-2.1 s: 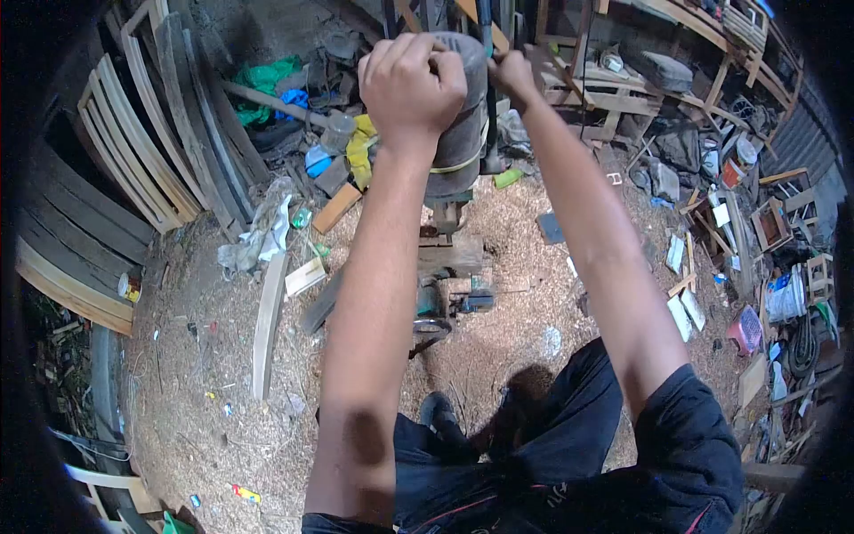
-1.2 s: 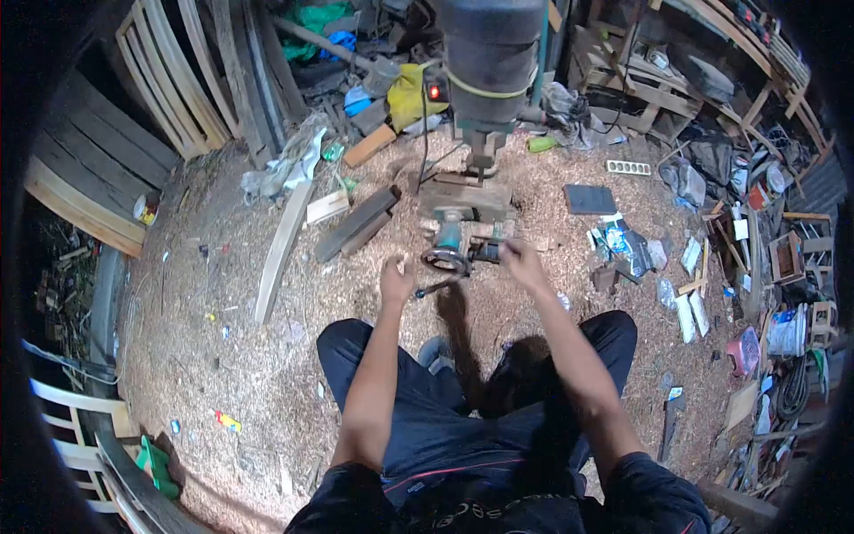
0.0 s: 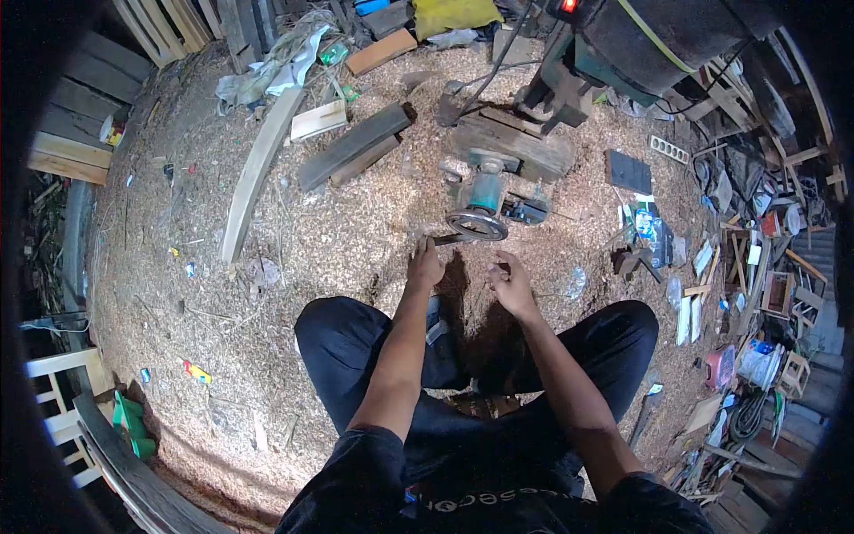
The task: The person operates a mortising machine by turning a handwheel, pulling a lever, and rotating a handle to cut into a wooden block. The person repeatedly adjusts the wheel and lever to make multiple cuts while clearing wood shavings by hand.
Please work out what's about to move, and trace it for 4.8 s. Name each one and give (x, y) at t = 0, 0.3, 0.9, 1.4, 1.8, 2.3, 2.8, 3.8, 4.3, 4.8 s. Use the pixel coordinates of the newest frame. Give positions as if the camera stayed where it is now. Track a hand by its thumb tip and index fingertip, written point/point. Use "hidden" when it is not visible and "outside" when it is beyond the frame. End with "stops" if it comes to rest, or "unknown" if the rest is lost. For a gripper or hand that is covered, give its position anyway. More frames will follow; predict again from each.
round metal handwheel: (478, 224) (478, 224) (478, 224) (478, 224) (500, 230) (506, 228) (502, 226) (518, 233) (544, 268) (544, 268)
short lever with black ball knob: (443, 240) (442, 240) (465, 246) (496, 260) stops
left hand: (438, 263)/(429, 238) (435, 249)/(430, 240) (463, 249)/(450, 238) (508, 258)/(483, 253) (478, 202)/(477, 209) (498, 206)/(490, 217) (480, 200)/(486, 220) (503, 190)/(497, 193) (566, 3)/(541, 0) (536, 168)/(519, 163)
right hand: (490, 267)/(498, 252) (492, 271)/(501, 253) (508, 270)/(518, 252) (531, 269)/(542, 255) (531, 221)/(530, 228) (537, 225)/(519, 230) (534, 218)/(529, 228) (548, 217)/(547, 217) (653, 69)/(712, 101) (578, 184)/(593, 177)

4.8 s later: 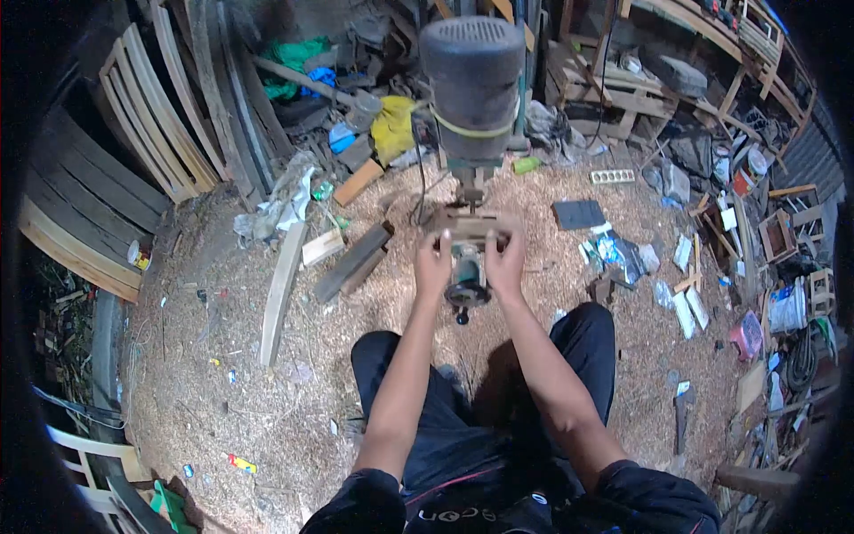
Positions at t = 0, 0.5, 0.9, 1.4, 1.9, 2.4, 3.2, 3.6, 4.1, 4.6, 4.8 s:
left hand: (451, 237)/(444, 239) (449, 282)/(446, 291) (450, 279)/(457, 283) (440, 282)/(451, 287) (446, 278)/(450, 274) (450, 281)/(456, 276) (431, 230)/(430, 230) (425, 236)/(417, 232) (422, 236)/(414, 236) (428, 279)/(427, 283) (441, 288)/(436, 293)
right hand: (485, 237)/(500, 229) (480, 281)/(480, 296) (488, 277)/(485, 283) (492, 285)/(488, 290) (494, 292)/(493, 298) (488, 292)/(496, 287) (502, 240)/(515, 224) (491, 243)/(505, 223) (483, 243)/(501, 224) (491, 267)/(495, 264) (494, 273)/(493, 272)

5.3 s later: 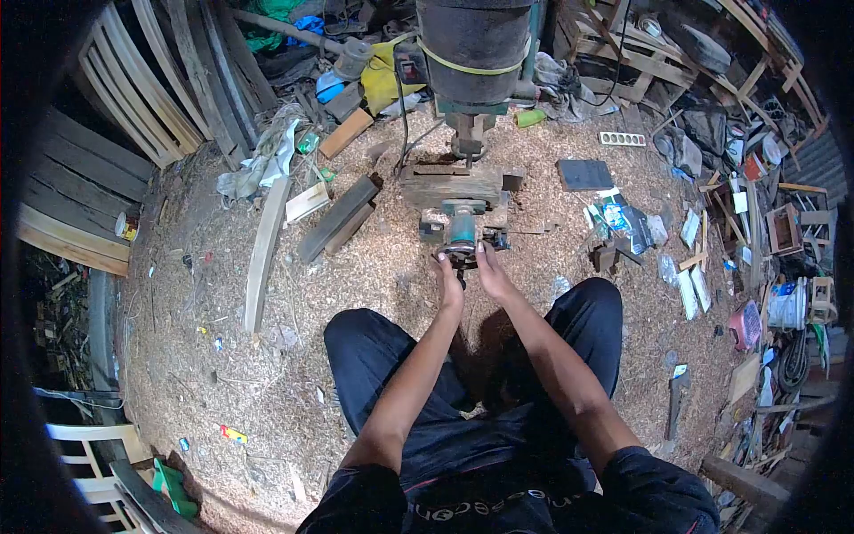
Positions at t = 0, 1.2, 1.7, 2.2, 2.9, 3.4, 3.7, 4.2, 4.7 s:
left hand: (439, 255)/(433, 254) (446, 237)/(440, 232) (453, 245)/(446, 234) (460, 247)/(452, 230) (431, 253)/(432, 255) (441, 256)/(432, 243) (446, 252)/(436, 234) (442, 246)/(430, 231) (455, 252)/(441, 232)
right hand: (481, 245)/(480, 240) (491, 247)/(495, 243) (491, 233)/(497, 227) (490, 241)/(485, 238) (496, 243)/(487, 238) (499, 246)/(488, 235) (491, 251)/(490, 237) (499, 243)/(496, 237) (486, 252)/(480, 247)

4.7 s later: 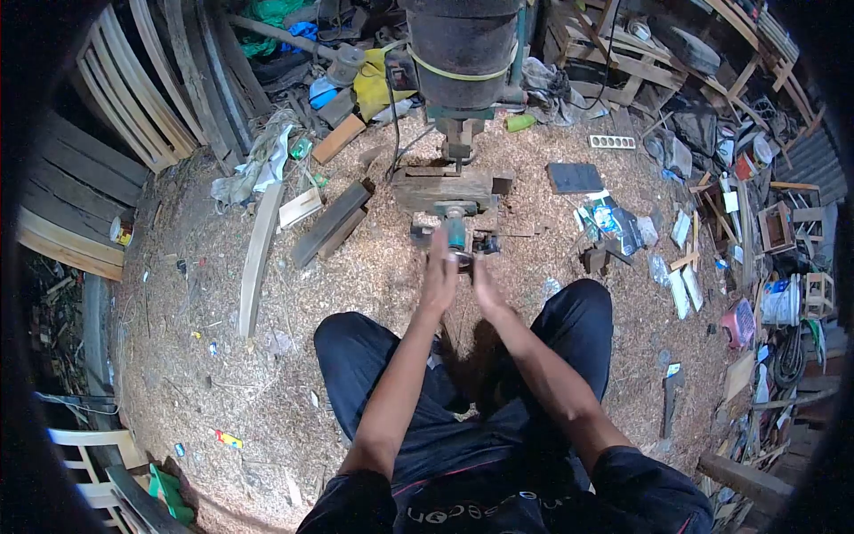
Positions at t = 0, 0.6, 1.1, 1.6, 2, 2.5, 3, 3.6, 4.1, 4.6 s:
left hand: (445, 254)/(432, 235) (423, 252)/(422, 247) (423, 254)/(419, 255) (417, 241)/(405, 247) (407, 248)/(401, 253) (403, 260)/(393, 263) (400, 244)/(391, 251) (426, 236)/(416, 231) (451, 285)/(423, 267) (447, 294)/(443, 277)
right hand: (476, 254)/(471, 250) (493, 245)/(467, 241) (490, 232)/(460, 235) (495, 238)/(478, 238) (495, 229)/(467, 227) (500, 230)/(473, 231) (491, 239)/(479, 242) (482, 242)/(472, 248) (480, 288)/(487, 289) (493, 288)/(497, 288)

